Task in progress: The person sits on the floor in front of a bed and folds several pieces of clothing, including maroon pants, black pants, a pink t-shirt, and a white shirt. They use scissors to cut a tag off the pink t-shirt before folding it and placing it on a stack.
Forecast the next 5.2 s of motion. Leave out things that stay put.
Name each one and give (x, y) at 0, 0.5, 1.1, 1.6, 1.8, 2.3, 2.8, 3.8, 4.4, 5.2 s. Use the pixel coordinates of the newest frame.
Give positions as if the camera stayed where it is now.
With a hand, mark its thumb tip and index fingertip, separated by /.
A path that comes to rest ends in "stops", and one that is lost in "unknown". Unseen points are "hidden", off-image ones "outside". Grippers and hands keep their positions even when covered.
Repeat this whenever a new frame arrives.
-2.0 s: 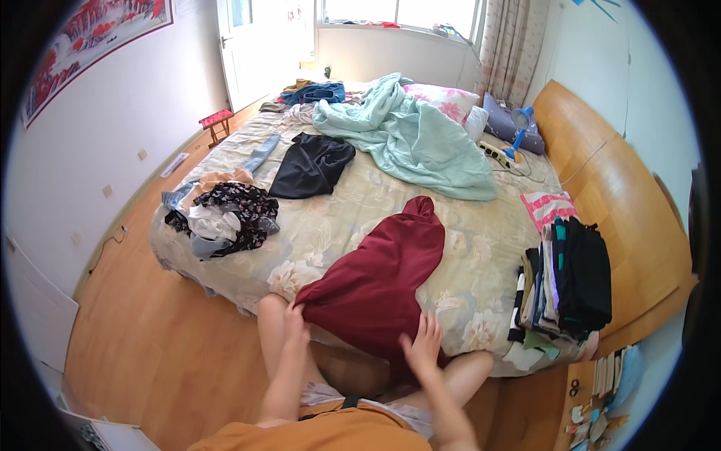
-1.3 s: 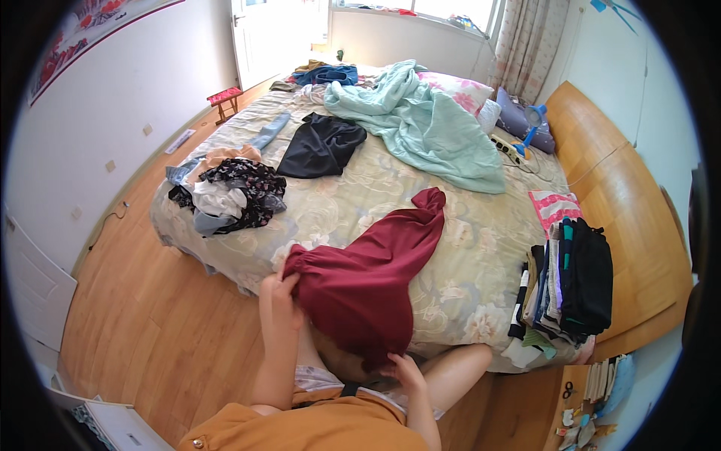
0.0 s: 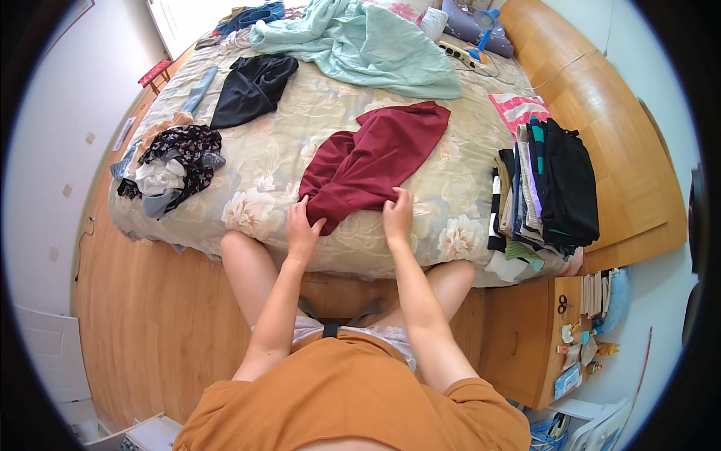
maroon pants: (370, 165) (382, 192) (381, 191) (386, 196) (385, 197) (428, 27) (407, 60) (459, 21) (445, 73) (437, 84)
left hand: (322, 220)/(307, 196) (344, 236)/(347, 226) (296, 231)/(303, 218) (315, 235)/(320, 215) (312, 248)/(324, 227) outside outside unknown
right hand: (392, 201)/(395, 190) (391, 265)/(396, 256) (429, 269)/(427, 261) (438, 279)/(442, 257) (436, 280)/(434, 257) (584, 4)/(574, 2) (565, 12)/(567, 2) unknown

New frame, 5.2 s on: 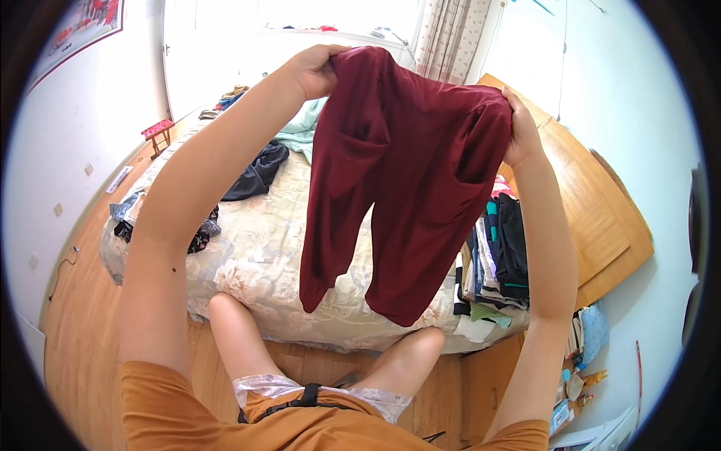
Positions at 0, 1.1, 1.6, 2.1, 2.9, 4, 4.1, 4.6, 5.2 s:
maroon pants: (400, 175) (365, 206) (358, 220) (367, 212) (409, 193) (393, 173) (377, 214) (357, 268) (361, 262)
left hand: (350, 48)/(361, 51) (372, 113)/(383, 98) (355, 141)/(368, 124) (357, 121)/(365, 104) outside (356, 176)/(361, 165) (338, 246)/(343, 235) (296, 335)/(304, 329) (328, 277)/(330, 264)
right hand: (502, 88)/(481, 88) (419, 185)/(417, 172) (399, 211)/(411, 191) (429, 174)/(441, 147) (492, 14)/outside (431, 200)/(431, 186) (404, 262)/(401, 252) (351, 354)/(349, 346) (393, 288)/(400, 294)

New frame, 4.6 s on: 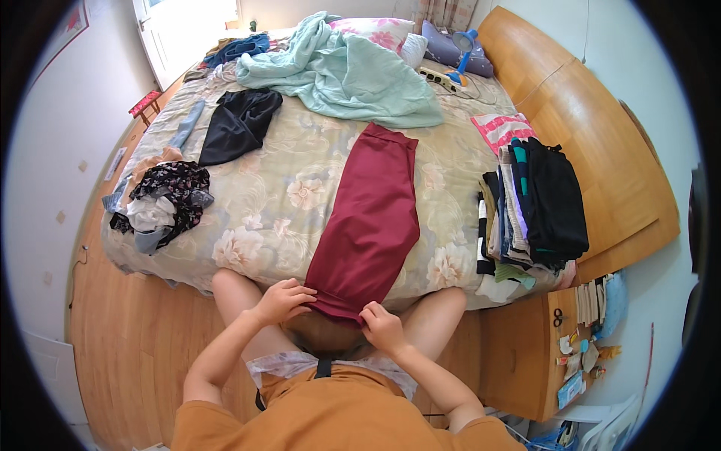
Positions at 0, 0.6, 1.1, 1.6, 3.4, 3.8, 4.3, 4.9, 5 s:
maroon pants: (367, 225) (373, 217) (376, 215) (375, 216) (371, 227) (373, 223) (377, 199) stops
left hand: (306, 307)/(314, 301) (336, 237)/(337, 222) (336, 235)/(338, 220) (335, 238)/(338, 218) (306, 273)/(317, 257) (311, 277)/(331, 266) (345, 202)/(342, 205) (337, 230)/(335, 206) (331, 243)/(342, 215)
right hand: (367, 323)/(363, 315) (410, 245)/(417, 251) (410, 150)/(415, 158) (412, 139)/(420, 142) (415, 267)/(416, 247) (379, 292)/(364, 279) (406, 221)/(401, 224) (407, 245)/(416, 230) (401, 261)/(406, 237)

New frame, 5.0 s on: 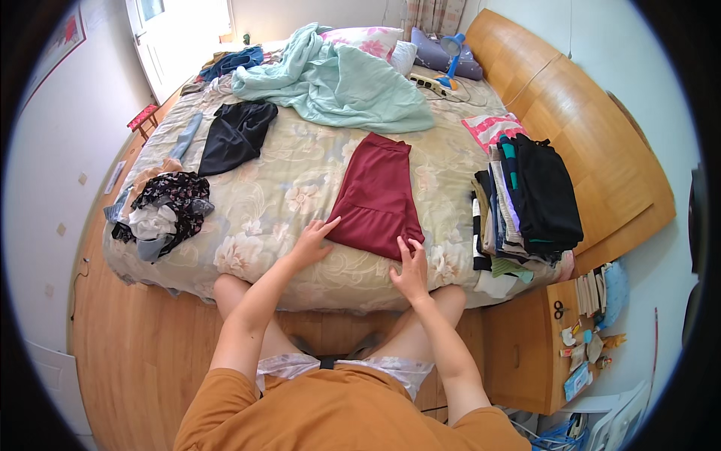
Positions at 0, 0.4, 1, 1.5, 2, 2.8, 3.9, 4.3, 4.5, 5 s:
maroon pants: (375, 201) (376, 194) (368, 250) (383, 232) (380, 236) (378, 233) (644, 213) (533, 186) (535, 186) (548, 174)
left hand: (329, 245)/(338, 218) (329, 229)/(339, 217) (328, 224)/(334, 225) (365, 233)/(366, 213) (348, 234)/(342, 215) (298, 243)/(302, 238) (297, 249)/(301, 242) stops
right hand: (398, 260)/(402, 236) (402, 249)/(398, 235) (417, 252)/(407, 248) (370, 237)/(381, 217) (407, 245)/(421, 231) (359, 248)/(356, 231) (656, 178)/(651, 171) (533, 141)/(548, 148) (540, 148)/(551, 148) (544, 176)/(557, 169)

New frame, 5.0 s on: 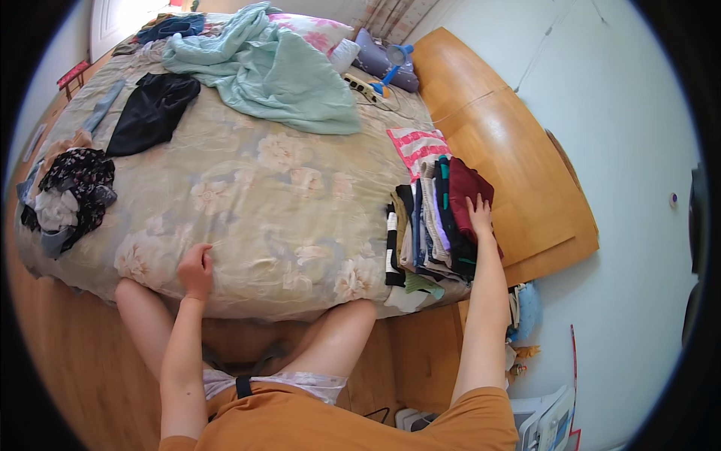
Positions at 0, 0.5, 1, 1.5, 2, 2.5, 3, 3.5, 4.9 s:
black pants: (153, 113) (153, 113) (153, 113) (153, 113) (147, 115) (219, 225) (221, 261) (326, 107) (237, 247)
left hand: (202, 254)/(207, 247) (204, 254)/(208, 247) (209, 256)/(212, 249) (162, 189)/(164, 178) (159, 151)/(164, 150) (256, 283)/(256, 297) (240, 330)/(242, 330) (199, 158)/(203, 136) (179, 292)/(178, 267)
right hand: (464, 197)/(478, 192) (465, 178)/(477, 170) (263, 228)/(274, 211) (259, 244)/(262, 226) (256, 243)/(257, 226) (287, 224)/(285, 217) (265, 271)/(271, 268) (349, 226)/(371, 208) (337, 291)/(323, 277)

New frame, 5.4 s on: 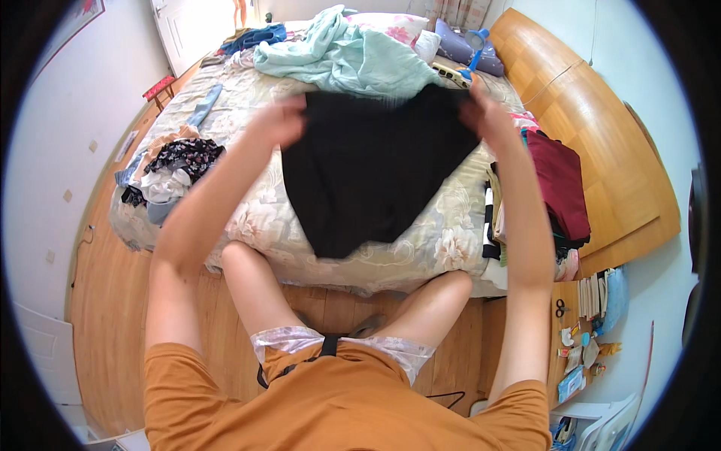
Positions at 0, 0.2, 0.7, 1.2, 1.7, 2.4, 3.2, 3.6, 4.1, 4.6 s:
black pants: (366, 163) (378, 0) (371, 152) (370, 174) (357, 204) (354, 202) (349, 213) (339, 215) (323, 228) (365, 206)
left hand: (304, 121)/(311, 109) outside (310, 192)/(313, 177) (305, 235)/(303, 220) (321, 290)/(325, 276) (329, 272)/(330, 260) (294, 277)/(288, 257) (302, 303)/(289, 276) (279, 305)/(264, 276) (246, 249)/(223, 224)
right hand: (482, 86)/(470, 88) (570, 1)/outside (441, 199)/(436, 203) (429, 242)/(424, 244) (368, 316)/(361, 320) (406, 247)/(424, 233) (439, 265)/(439, 264) (366, 210)/(366, 206) (340, 240)/(349, 249) (410, 209)/(416, 176)

